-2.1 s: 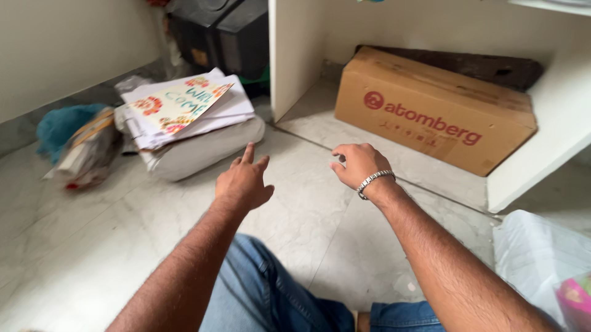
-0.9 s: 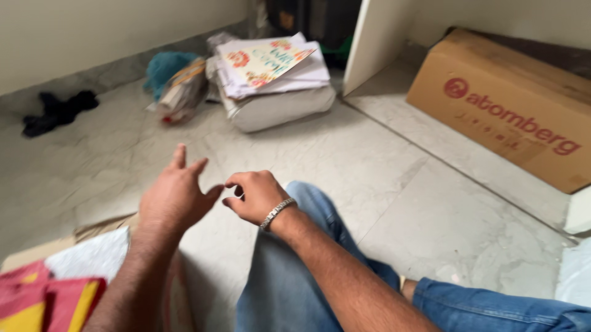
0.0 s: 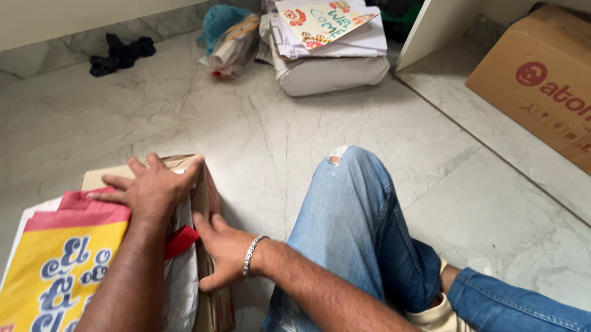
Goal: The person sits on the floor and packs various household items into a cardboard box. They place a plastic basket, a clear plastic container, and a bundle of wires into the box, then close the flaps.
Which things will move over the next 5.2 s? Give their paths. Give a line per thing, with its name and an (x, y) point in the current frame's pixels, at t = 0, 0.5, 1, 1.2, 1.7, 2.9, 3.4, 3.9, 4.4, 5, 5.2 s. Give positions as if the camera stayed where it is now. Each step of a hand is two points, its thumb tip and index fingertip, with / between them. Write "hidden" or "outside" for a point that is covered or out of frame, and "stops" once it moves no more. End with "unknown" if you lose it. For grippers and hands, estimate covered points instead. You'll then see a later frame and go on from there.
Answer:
Fortune cardboard box: (155, 244) (145, 238) (185, 183) (212, 170) (255, 143) (426, 135) (523, 175) (538, 177) (542, 178) (532, 177) (532, 177)
yellow and red printed bag: (69, 267) (69, 267) (127, 189) (171, 153) (221, 142) (441, 130) (546, 179) (555, 185) (548, 182) (542, 171) (538, 166)
white woven sack: (139, 277) (139, 277) (180, 204) (234, 173) (274, 143) (458, 126) (567, 167) (573, 171) stops
left hand: (198, 162)/(150, 154) (203, 149)/(157, 145) (206, 102)/(166, 111) (216, 90)/(183, 102) (224, 109)/(196, 94) (426, 103)/(375, 87) (541, 131)/(487, 106) (546, 137)/(512, 107) (554, 120)/(513, 103) (528, 150)/(501, 126) (509, 149)/(488, 128)
right hand: (202, 290)/(198, 210) (202, 309)/(187, 214) (244, 234)/(213, 160) (284, 173)/(254, 132) (333, 100)/(336, 111) (488, 145)/(501, 125) outside outside outside (559, 183)/outside (568, 172)/outside

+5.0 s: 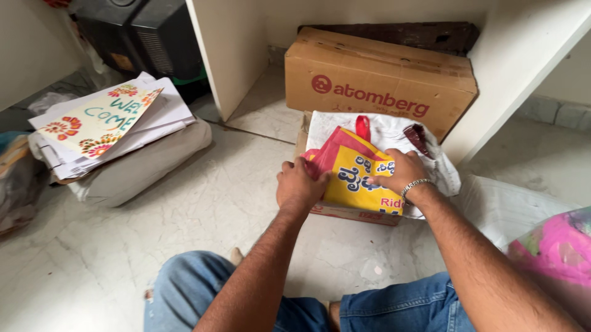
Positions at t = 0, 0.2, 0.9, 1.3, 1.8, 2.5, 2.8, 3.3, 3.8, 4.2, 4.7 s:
yellow and red printed bag: (358, 173) (353, 170) (220, 188) (211, 202) (211, 214) stops
white woven sack: (380, 155) (380, 155) (380, 155) (380, 155) (380, 155) (375, 167) (375, 166) (360, 164) (294, 167) (226, 172) (165, 201)
left hand: (330, 174)/(304, 161) (320, 178)/(299, 165) (197, 187)/(176, 179) (186, 198)/(135, 199) (259, 175)/(240, 155) (336, 176)/(312, 155) (336, 178)/(311, 165) (311, 160)/(304, 153) (237, 163)/(227, 154) (170, 175)/(156, 171) (125, 210)/(99, 201)
right hand: (371, 181)/(388, 151) (370, 171)/(385, 149) (256, 191)/(253, 163) (241, 208)/(243, 173) (273, 170)/(268, 155) (375, 184)/(411, 155) (374, 185)/(417, 151) (385, 179)/(421, 160) (339, 171)/(357, 157) (279, 161)/(285, 149) (224, 196)/(215, 179)

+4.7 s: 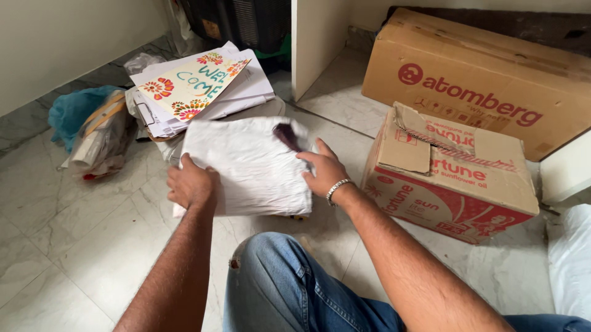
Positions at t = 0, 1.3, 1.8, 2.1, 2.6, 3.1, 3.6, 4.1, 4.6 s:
Fortune cardboard box: (448, 175) (434, 172) (433, 179) (427, 181) (429, 179) (437, 174) (432, 165) (424, 161) (429, 165)
white woven sack: (248, 168) (243, 200) stops
left hand: (210, 170)/(187, 157) (425, 167)/(410, 148) (416, 174)/(410, 146) (409, 170)/(410, 144) (406, 154)/(404, 145) (336, 133)/(331, 117) (401, 161)/(371, 117) (383, 185)/(366, 130) (366, 165)/(364, 147)
right hand: (305, 173)/(299, 154) (446, 182)/(464, 159) (440, 188)/(464, 163) (432, 189)/(456, 167) (436, 187)/(465, 154) (457, 183)/(486, 153) (460, 191)/(453, 181) (425, 206)/(438, 175) (428, 201)/(441, 186)

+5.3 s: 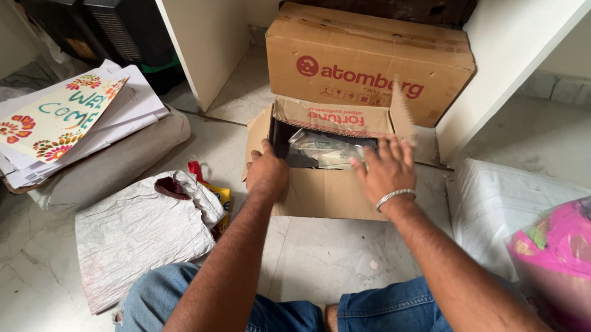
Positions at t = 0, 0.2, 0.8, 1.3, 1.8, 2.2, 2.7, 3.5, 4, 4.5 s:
dark plastic basket: (328, 150) (328, 150) (328, 150) (328, 150) (328, 150) (328, 150) (328, 150) (321, 157) (323, 141) (306, 114)
left hand: (277, 162)/(262, 139) (279, 168)/(261, 138) (274, 177)/(258, 146) (273, 170)/(281, 133) (280, 141)/(283, 96) (278, 146)/(286, 99) (285, 139)/(280, 108) (280, 143)/(272, 125) (274, 132)/(262, 119) (248, 124)/(245, 119)
right hand: (353, 162)/(367, 147) (378, 162)/(395, 144) (401, 174)/(411, 148) (395, 174)/(384, 153) (388, 186)/(371, 133) (373, 152)/(362, 105) (375, 142)/(366, 105) (364, 155)/(374, 137) (379, 130)/(382, 120) (381, 102)/(378, 101)

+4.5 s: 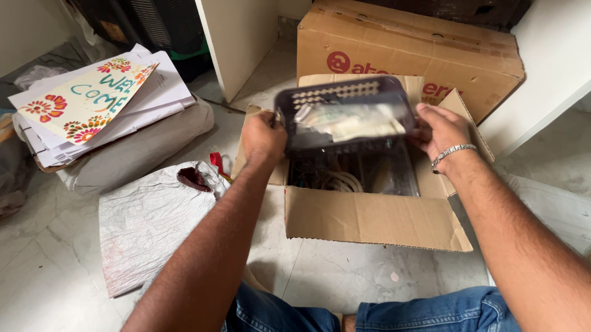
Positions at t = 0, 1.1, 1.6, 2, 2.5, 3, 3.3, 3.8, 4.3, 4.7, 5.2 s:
dark plastic basket: (344, 117) (227, 140) (195, 184) (188, 193) stops
clear plastic container: (390, 175) (390, 175) (390, 175) (390, 175) (390, 175) (394, 173) (389, 174) (396, 160) (407, 156) (396, 154) (388, 160)
plastic-wrapped yellow corn-shaped item: hidden (384, 174) (384, 174) (384, 174) (384, 174) (384, 174) (384, 174) (392, 162) (402, 172) (392, 167) (379, 170)
left hand: (278, 122)/(275, 117) (183, 165)/(167, 170) (151, 195)/(138, 198) (202, 152)/(170, 132) (331, 159)/(328, 139) (326, 184)/(315, 158) (322, 187)/(329, 154) (336, 203)/(330, 152) (354, 183)/(327, 146) (368, 144)/(346, 131) (354, 151)/(337, 145)
right hand: (420, 109)/(416, 108) (311, 159)/(312, 154) (332, 159)/(332, 159) (341, 162)/(343, 161) (368, 172)/(371, 164) (387, 186)/(394, 154) (392, 183)/(407, 153) (424, 155)/(426, 150) (431, 152)/(429, 148) (416, 148)/(414, 147) (416, 143)/(406, 154)

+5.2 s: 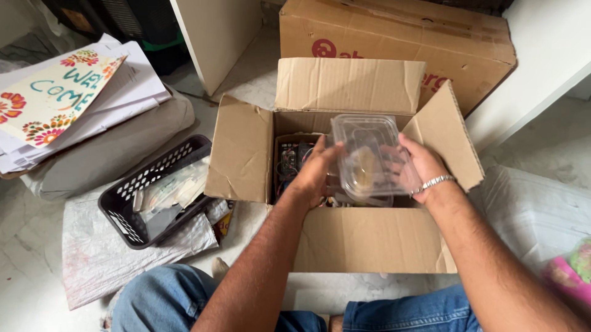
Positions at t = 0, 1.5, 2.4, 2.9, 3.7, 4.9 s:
clear plastic container: (371, 160) (362, 139) (353, 147) (366, 155) (373, 153) (373, 149)
plastic-wrapped yellow corn-shaped item: (364, 166) (367, 142) (402, 138) (374, 142) (367, 149) (370, 152)
left hand: (339, 145)/(322, 138) (334, 138)/(332, 125) (325, 139)/(333, 133) (332, 142)/(336, 130) (352, 157)/(333, 134) (363, 100)/(353, 104)
right hand: (403, 135)/(393, 146) (395, 157)/(405, 126) (412, 143)/(395, 144) (381, 158)/(387, 147) (406, 143)/(402, 132) (403, 145)/(402, 145)

